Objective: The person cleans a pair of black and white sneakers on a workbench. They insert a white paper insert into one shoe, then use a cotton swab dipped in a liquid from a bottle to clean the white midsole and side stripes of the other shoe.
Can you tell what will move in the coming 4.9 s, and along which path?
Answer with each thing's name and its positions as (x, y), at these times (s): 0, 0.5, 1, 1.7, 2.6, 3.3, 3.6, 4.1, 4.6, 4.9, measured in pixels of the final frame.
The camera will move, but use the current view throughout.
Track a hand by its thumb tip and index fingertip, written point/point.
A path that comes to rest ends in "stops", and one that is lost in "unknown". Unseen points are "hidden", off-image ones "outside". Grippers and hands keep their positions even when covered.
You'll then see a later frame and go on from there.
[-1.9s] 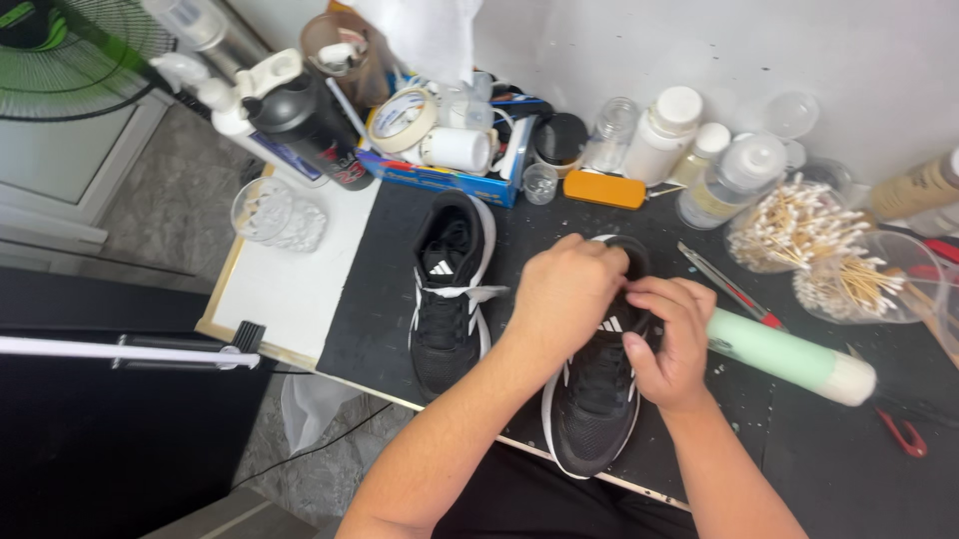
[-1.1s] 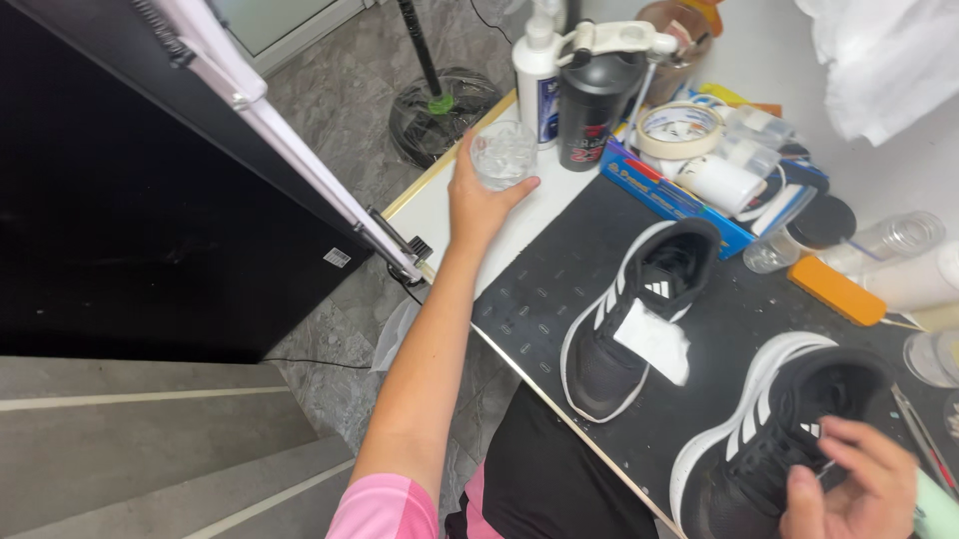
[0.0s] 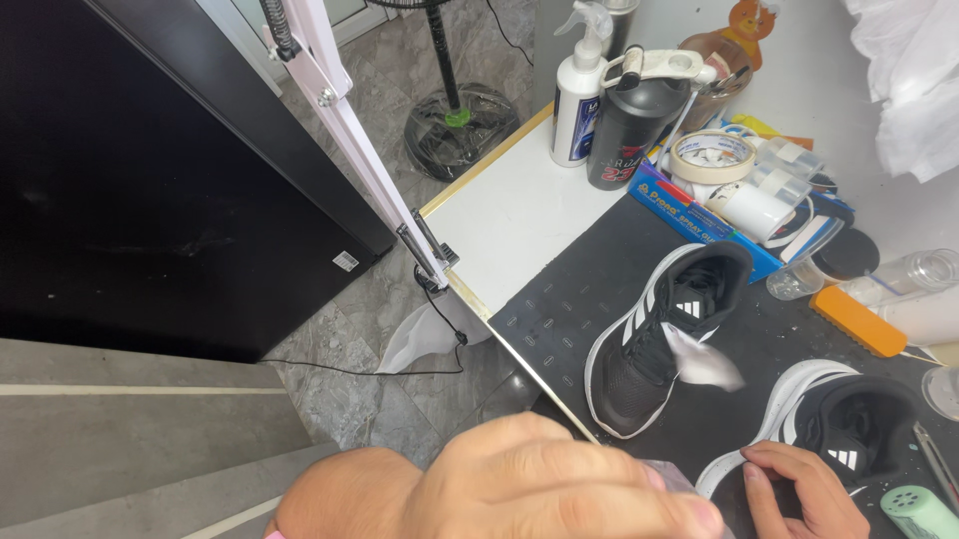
clear cut-glass tumbler: (667, 487) (619, 504) (621, 497) (563, 324) (524, 189) (539, 189) stops
black sneaker with white stripes: (809, 449) (809, 449) (809, 449) (809, 449) (809, 449) (821, 462) (816, 457) (837, 452) (901, 490) outside
black sneaker with white paper tag: (664, 337) (664, 337) (664, 337) (664, 337) (664, 337) (688, 382) (696, 393) stops
left hand: (629, 504)/(692, 510) (552, 518)/(593, 498) (534, 529)/(536, 523) (590, 402)/(532, 256) (553, 217)/(479, 161) (691, 423)/(654, 311) (705, 436)/(667, 322) outside/(754, 433) outside/(781, 431) outside/(815, 464)
right hand: (751, 461)/(757, 453) (740, 462)/(745, 452) (740, 460)/(746, 449) (750, 468)/(753, 460) (779, 488)/(789, 479) (719, 482)/(829, 467) (739, 499)/(826, 451) (807, 517)/(822, 462) (872, 536)/(818, 462) outside/(912, 489)

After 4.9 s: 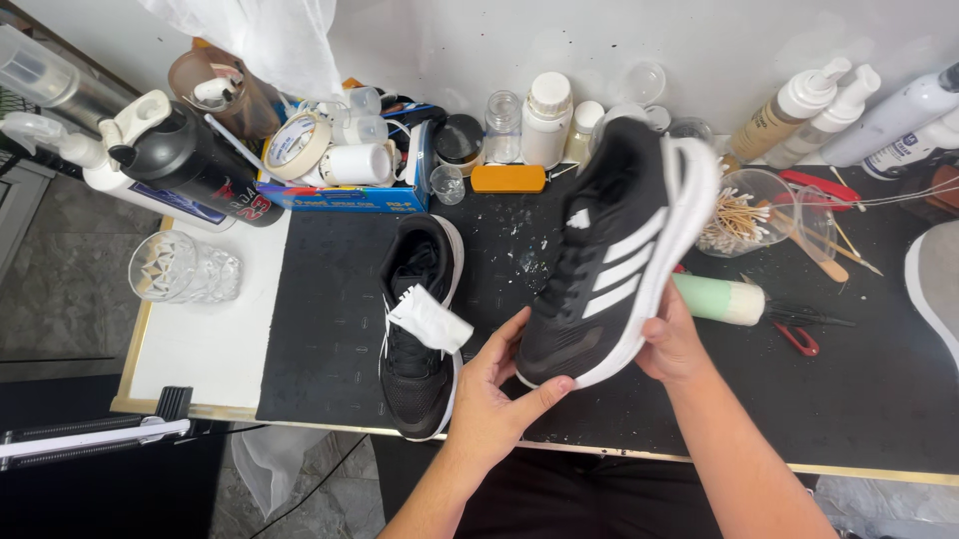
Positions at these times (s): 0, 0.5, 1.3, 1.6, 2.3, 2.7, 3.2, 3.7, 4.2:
black sneaker with white stripes: (617, 262) (741, 310) (772, 316) (767, 314) (607, 343) (578, 312) (599, 315) (604, 317) (609, 317)
left hand: (572, 383)/(530, 306) (629, 405)/(602, 333) (648, 350)/(614, 356) (667, 363)/(635, 346) (573, 335)/(564, 301) (509, 326)/(510, 295) (523, 338)/(518, 305) (525, 338)/(526, 310) (492, 330)/(535, 316)
right hand: (655, 326)/(628, 253) (807, 374)/(707, 253) (754, 295)/(704, 263) (741, 293)/(689, 268) (724, 319)/(637, 285) (720, 362)/(644, 276) (737, 376)/(676, 270) (743, 375)/(683, 267) (748, 355)/(683, 266)

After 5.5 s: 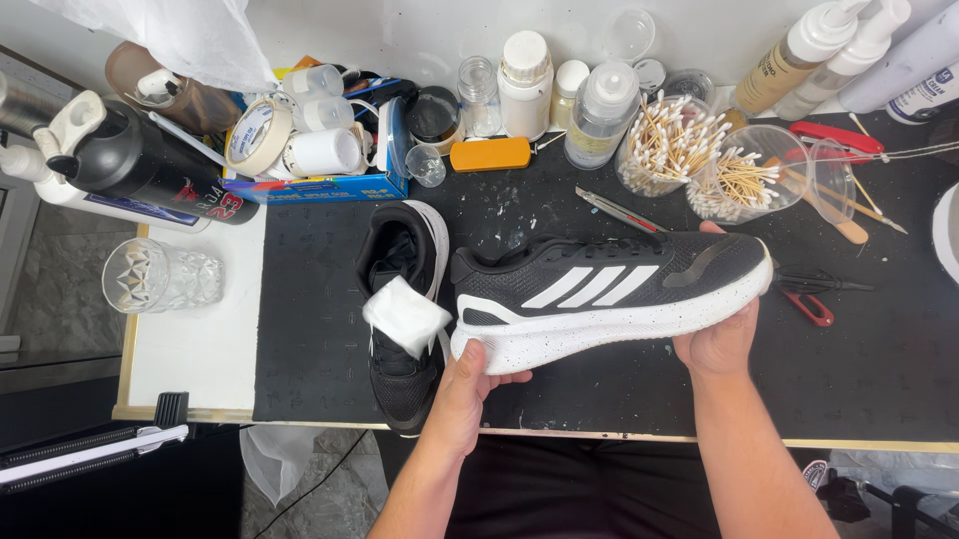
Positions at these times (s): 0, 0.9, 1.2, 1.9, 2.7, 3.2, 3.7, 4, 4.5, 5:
black sneaker with white stripes: (602, 296) (606, 293) (606, 291) (572, 312) (567, 348) (563, 315) (574, 317) (567, 312) (570, 308) (622, 300)
black sneaker with white paper tag: (405, 316) (405, 316) (405, 316) (405, 316) (405, 316) (405, 316) (405, 316) (405, 316) (405, 316) (422, 301)
mint green cylindrical device: (719, 266) (719, 266) (719, 266) (719, 266) (719, 266) (819, 271) (927, 159) (941, 139) (949, 129) (949, 129)
left hand: (468, 340)/(510, 323) (500, 337)/(497, 320) (491, 331)/(495, 309) (456, 346)/(463, 292) (541, 350)/(546, 297) (573, 356)/(561, 307) (560, 351)/(570, 315) (559, 353)/(566, 317) (553, 347)/(563, 316) (488, 345)/(469, 318)
right hand: (741, 309)/(711, 229) (769, 316)/(739, 243) (767, 324)/(744, 249) (712, 315)/(727, 238) (657, 264)/(674, 228) (833, 297)/(805, 239) outside/(944, 140) (949, 197)/outside (727, 345)/(728, 252) (746, 324)/(750, 242)

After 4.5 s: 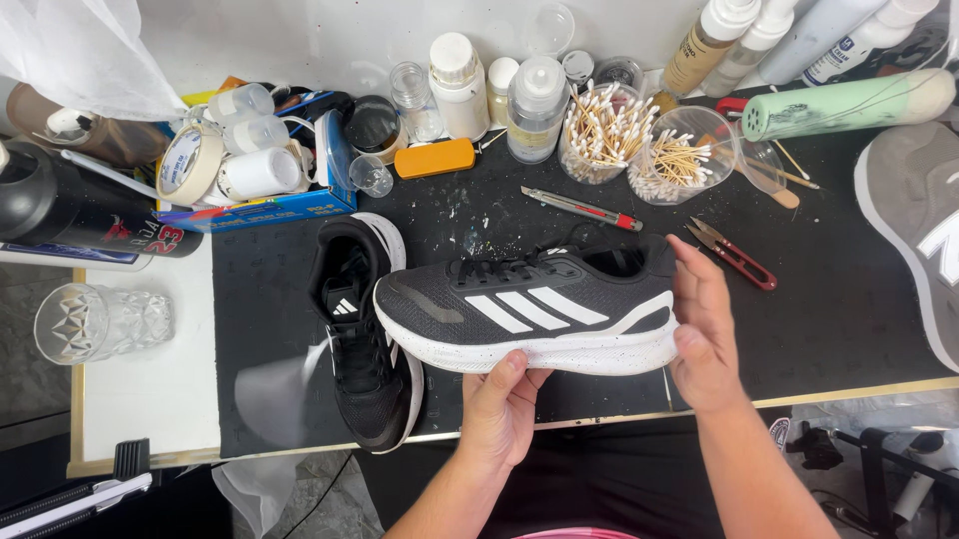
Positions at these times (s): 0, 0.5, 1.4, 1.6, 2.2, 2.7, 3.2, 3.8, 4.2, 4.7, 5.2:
black sneaker with white stripes: (527, 311) (579, 296) (559, 297) (537, 306) (518, 298) (451, 315) stops
black sneaker with white paper tag: (367, 331) (378, 322) (304, 322) stops
small bunch of cotton swabs: hidden hidden hidden hidden hidden hidden hidden hidden (680, 153) (737, 135) (618, 240)
left hand: (515, 352)/(524, 319) (453, 357)/(429, 333) (491, 359)/(451, 306) (449, 333)/(431, 298) (428, 357)/(417, 319) (517, 333)/(486, 243) (525, 324)/(488, 248) stops
right hand: (677, 331)/(670, 241) (696, 307)/(692, 227) (685, 293)/(661, 217) (654, 308)/(645, 233) (617, 313)/(619, 283) (585, 290)/(584, 281) (685, 181)/(682, 150) (697, 169)/(687, 155) (697, 162)/(681, 148) (761, 139)/(746, 117) (629, 254)/(623, 233)

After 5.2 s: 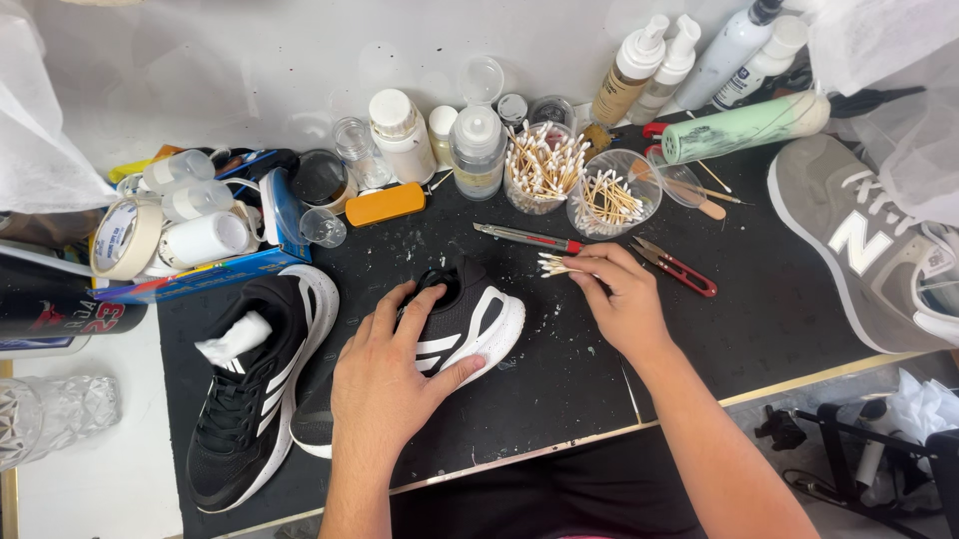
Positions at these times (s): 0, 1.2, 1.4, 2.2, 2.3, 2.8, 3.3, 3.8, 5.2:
black sneaker with white stripes: (412, 352) (412, 353) (413, 353) (410, 322) stops
single cotton swab: hidden hidden (653, 165) (593, 287) stops
clear pump dispenser bottle: (478, 153) (478, 153) (478, 153) (476, 153) (478, 153) (464, 162) stops
left hand: (484, 362)/(438, 284) (484, 363)/(436, 287) (483, 364)/(436, 291) (496, 144)/(460, 93) (513, 157)/(460, 80) (492, 168)/(447, 97) (464, 155)/(449, 123) stops
right hand: (575, 277)/(567, 259) (608, 182)/(606, 165) (633, 169)/(642, 159) (592, 284)/(597, 264) (589, 289)/(593, 275) (591, 282)/(595, 272) stops

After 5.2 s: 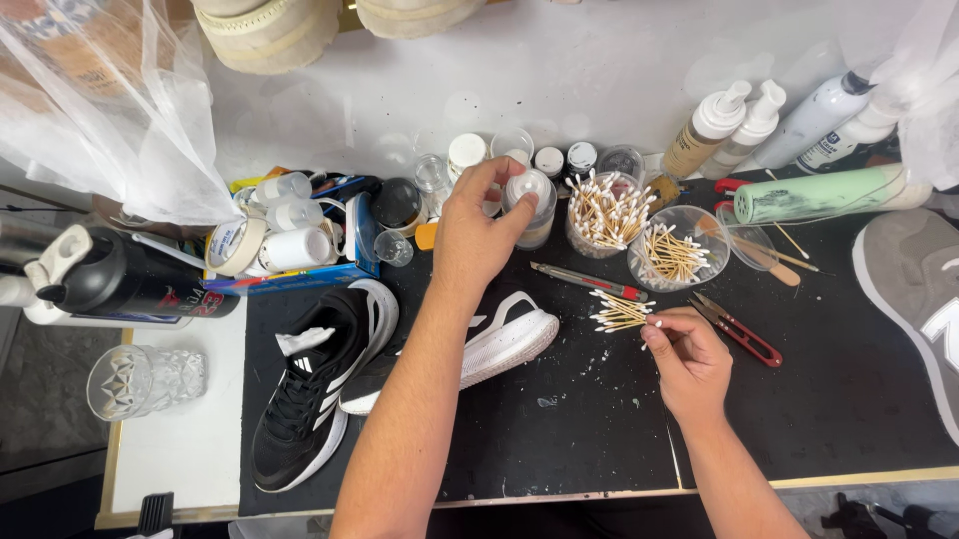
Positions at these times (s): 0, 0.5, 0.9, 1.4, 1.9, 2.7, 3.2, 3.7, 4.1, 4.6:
single cotton swab: (652, 334) (654, 335) (653, 335) (654, 336) (652, 335) (652, 336) (653, 337) (651, 333) (649, 300) (556, 182)
left hand: (536, 198)/(521, 168) (537, 199)/(522, 169) (540, 201)/(523, 172) (539, 202)/(524, 175) (537, 203)/(524, 173) (538, 198)/(527, 169) (532, 202)/(524, 174) (477, 266)/(467, 265) (482, 353)/(477, 306) (493, 372)/(480, 321)
right hand: (649, 331)/(651, 321) (650, 331)/(653, 321) (650, 331)/(653, 321) (650, 331)/(653, 321) (648, 332)/(651, 323) (650, 332)/(652, 322) (650, 333)/(653, 323) (647, 331)/(648, 324) (654, 310)/(644, 293) (563, 188)/(566, 180)

